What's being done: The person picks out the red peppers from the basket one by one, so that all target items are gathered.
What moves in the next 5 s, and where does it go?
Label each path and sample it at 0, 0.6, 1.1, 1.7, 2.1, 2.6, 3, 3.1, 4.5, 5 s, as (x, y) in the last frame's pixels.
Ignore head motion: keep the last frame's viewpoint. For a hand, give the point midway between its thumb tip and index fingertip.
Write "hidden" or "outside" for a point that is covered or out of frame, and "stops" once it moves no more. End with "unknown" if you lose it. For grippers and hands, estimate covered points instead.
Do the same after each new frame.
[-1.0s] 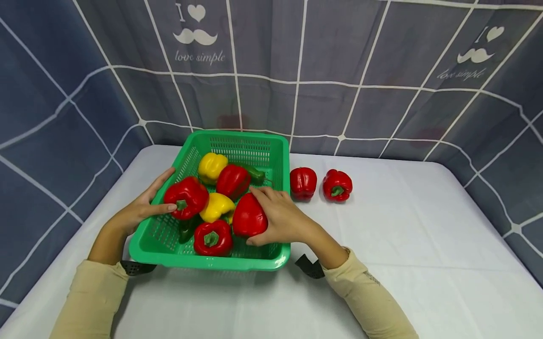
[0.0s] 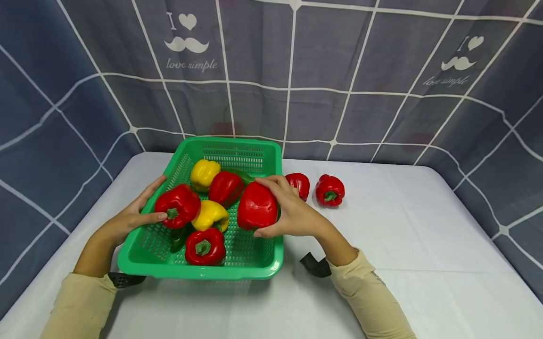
red bell pepper: (257, 206) (275, 193) (291, 185) (321, 178) (337, 178) (357, 173) (363, 172) (364, 172) hidden (363, 187)
right hand: (251, 207) (270, 191) (287, 184) (316, 178) (336, 177) (355, 172) (362, 170) (363, 171) unknown

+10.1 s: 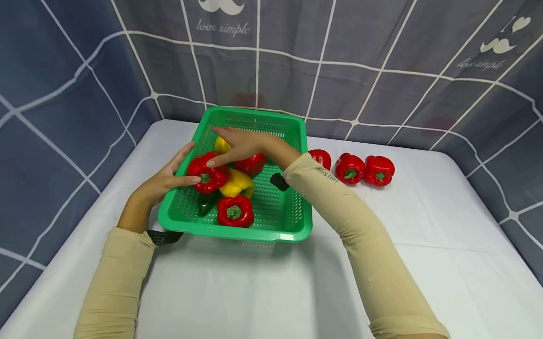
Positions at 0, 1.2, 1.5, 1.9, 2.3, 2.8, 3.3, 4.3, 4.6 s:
red bell pepper: (208, 172) (235, 144) (263, 140) (328, 155) (342, 179) (332, 183) (328, 184) stops
right hand: (206, 144) (231, 136) (259, 131) (327, 145) (343, 173) (334, 179) (330, 180) (328, 185) (327, 186)

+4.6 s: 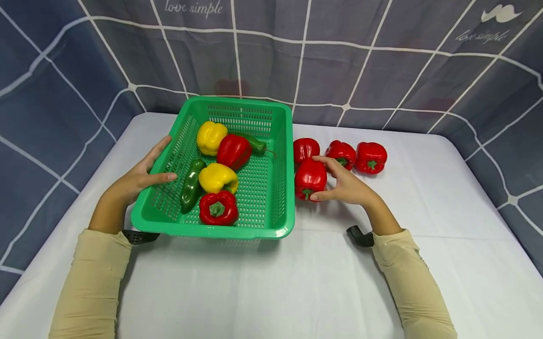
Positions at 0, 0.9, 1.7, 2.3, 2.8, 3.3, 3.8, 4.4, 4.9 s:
red bell pepper: (311, 179) (309, 182) (308, 186) (307, 187) (309, 188) (313, 189) (311, 188) (289, 204) (289, 204)
right hand: (311, 178) (308, 181) (305, 184) (305, 185) (309, 186) (309, 186) (310, 184) (315, 167) (278, 132)

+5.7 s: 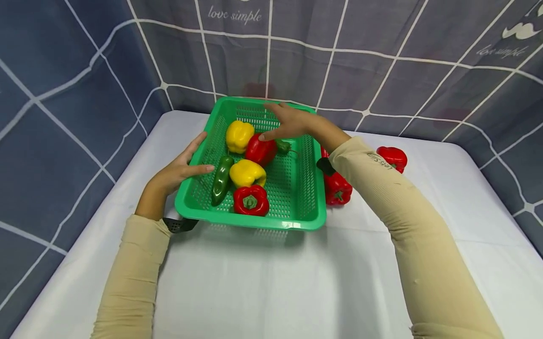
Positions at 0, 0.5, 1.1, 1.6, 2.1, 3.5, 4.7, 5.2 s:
red bell pepper: (260, 149) (260, 149) (258, 149) (257, 147) (257, 140) (312, 123) (371, 152) (376, 164)
right hand: (259, 120) (247, 130) (254, 146) (254, 146) (252, 138) (313, 119) (374, 148) (378, 163)

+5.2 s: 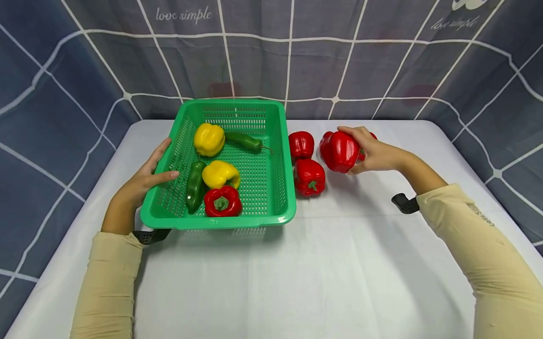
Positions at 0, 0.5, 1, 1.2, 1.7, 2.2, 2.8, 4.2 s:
red bell pepper: (342, 152) (343, 164) (342, 169) (341, 172) stops
right hand: (343, 150) (344, 165) (343, 169) (343, 172) (341, 175) (342, 173) (343, 170) (238, 180)

